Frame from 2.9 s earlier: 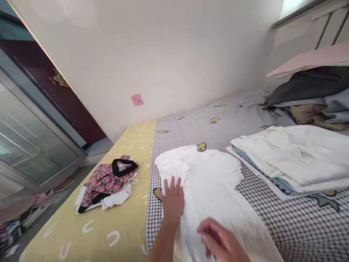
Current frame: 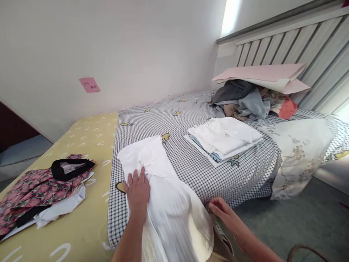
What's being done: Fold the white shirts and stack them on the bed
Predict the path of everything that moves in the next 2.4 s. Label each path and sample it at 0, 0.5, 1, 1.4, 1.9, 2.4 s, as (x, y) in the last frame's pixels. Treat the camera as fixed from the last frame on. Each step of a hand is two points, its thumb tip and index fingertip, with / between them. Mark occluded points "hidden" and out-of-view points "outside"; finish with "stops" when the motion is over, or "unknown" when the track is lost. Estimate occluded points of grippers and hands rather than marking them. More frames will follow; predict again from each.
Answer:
white shirt with ties: (162, 196) (163, 196) (164, 201) (156, 187) stops
right hand: (210, 206)/(213, 210) (208, 229)/(221, 232) (202, 243)/(196, 248) (155, 168)/(152, 158) (160, 160)/(162, 153) (149, 167)/(149, 158)

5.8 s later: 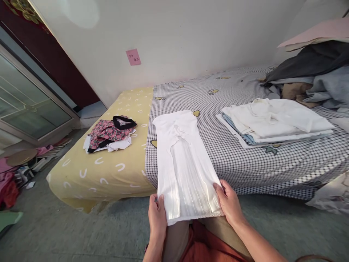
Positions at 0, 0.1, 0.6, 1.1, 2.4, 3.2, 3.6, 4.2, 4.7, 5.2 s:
left hand: (163, 193)/(162, 199) (164, 194)/(162, 199) (163, 207)/(157, 201) (172, 209)/(169, 197) (163, 219)/(162, 209) (161, 222)/(166, 209) (159, 219)/(164, 206) stops
right hand: (214, 183)/(213, 185) (213, 183)/(212, 185) (212, 185)/(213, 186) (212, 186)/(213, 187) (212, 186)/(212, 188) (212, 186)/(211, 187) (219, 192)/(218, 186) (219, 213)/(212, 194) (223, 204)/(214, 197) (229, 205)/(220, 199)

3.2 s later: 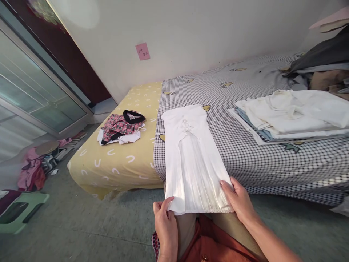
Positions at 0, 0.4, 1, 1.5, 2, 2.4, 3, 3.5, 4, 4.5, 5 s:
right hand: (220, 181)/(219, 182) (227, 188)/(227, 181) (227, 209)/(220, 189) (232, 200)/(222, 192) (238, 201)/(229, 195) (234, 205)/(229, 194) (237, 199)/(234, 194) (241, 203)/(228, 196) (237, 203)/(224, 195) stops

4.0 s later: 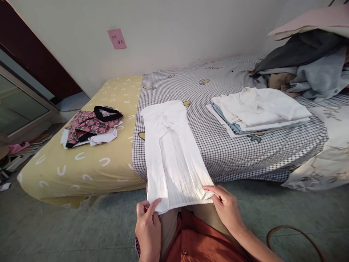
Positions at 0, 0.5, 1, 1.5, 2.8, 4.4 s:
left hand: (150, 210)/(160, 201) (148, 211)/(159, 200) (149, 211)/(159, 200) (152, 217)/(157, 203) (153, 184)/(161, 183) (141, 171)/(149, 161)
right hand: (214, 195)/(203, 188) (215, 195)/(202, 189) (213, 195)/(202, 188) (214, 199)/(203, 191) (197, 174)/(189, 176) (215, 160)/(208, 159)

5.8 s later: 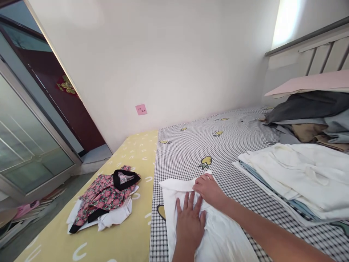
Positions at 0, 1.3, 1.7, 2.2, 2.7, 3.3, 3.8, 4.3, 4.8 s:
white shirt with ties: (204, 222) (194, 213) (195, 214) (200, 223) (200, 223) (200, 223) (200, 223) (200, 223) outside
left hand: (205, 211)/(202, 195) (169, 183)/(168, 187) (166, 184)/(164, 181) (180, 199)/(182, 188) (181, 200)/(181, 188) (196, 214)/(197, 198) outside outside outside
right hand: (198, 188)/(193, 190) (202, 187)/(200, 179) (204, 185)/(203, 178) (205, 185)/(202, 185) (206, 187)/(202, 183) (209, 202)/(201, 193) outside outside outside

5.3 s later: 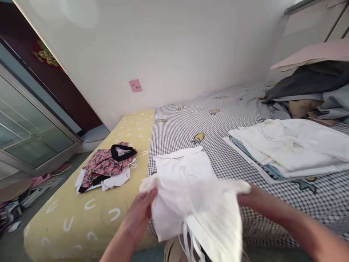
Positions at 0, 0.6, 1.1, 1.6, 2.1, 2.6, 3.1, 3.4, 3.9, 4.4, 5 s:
white shirt with ties: (191, 196) (188, 184) (189, 184) (187, 182) stops
left hand: (157, 189)/(161, 189) (160, 162)/(158, 160) (156, 162)/(160, 162) unknown

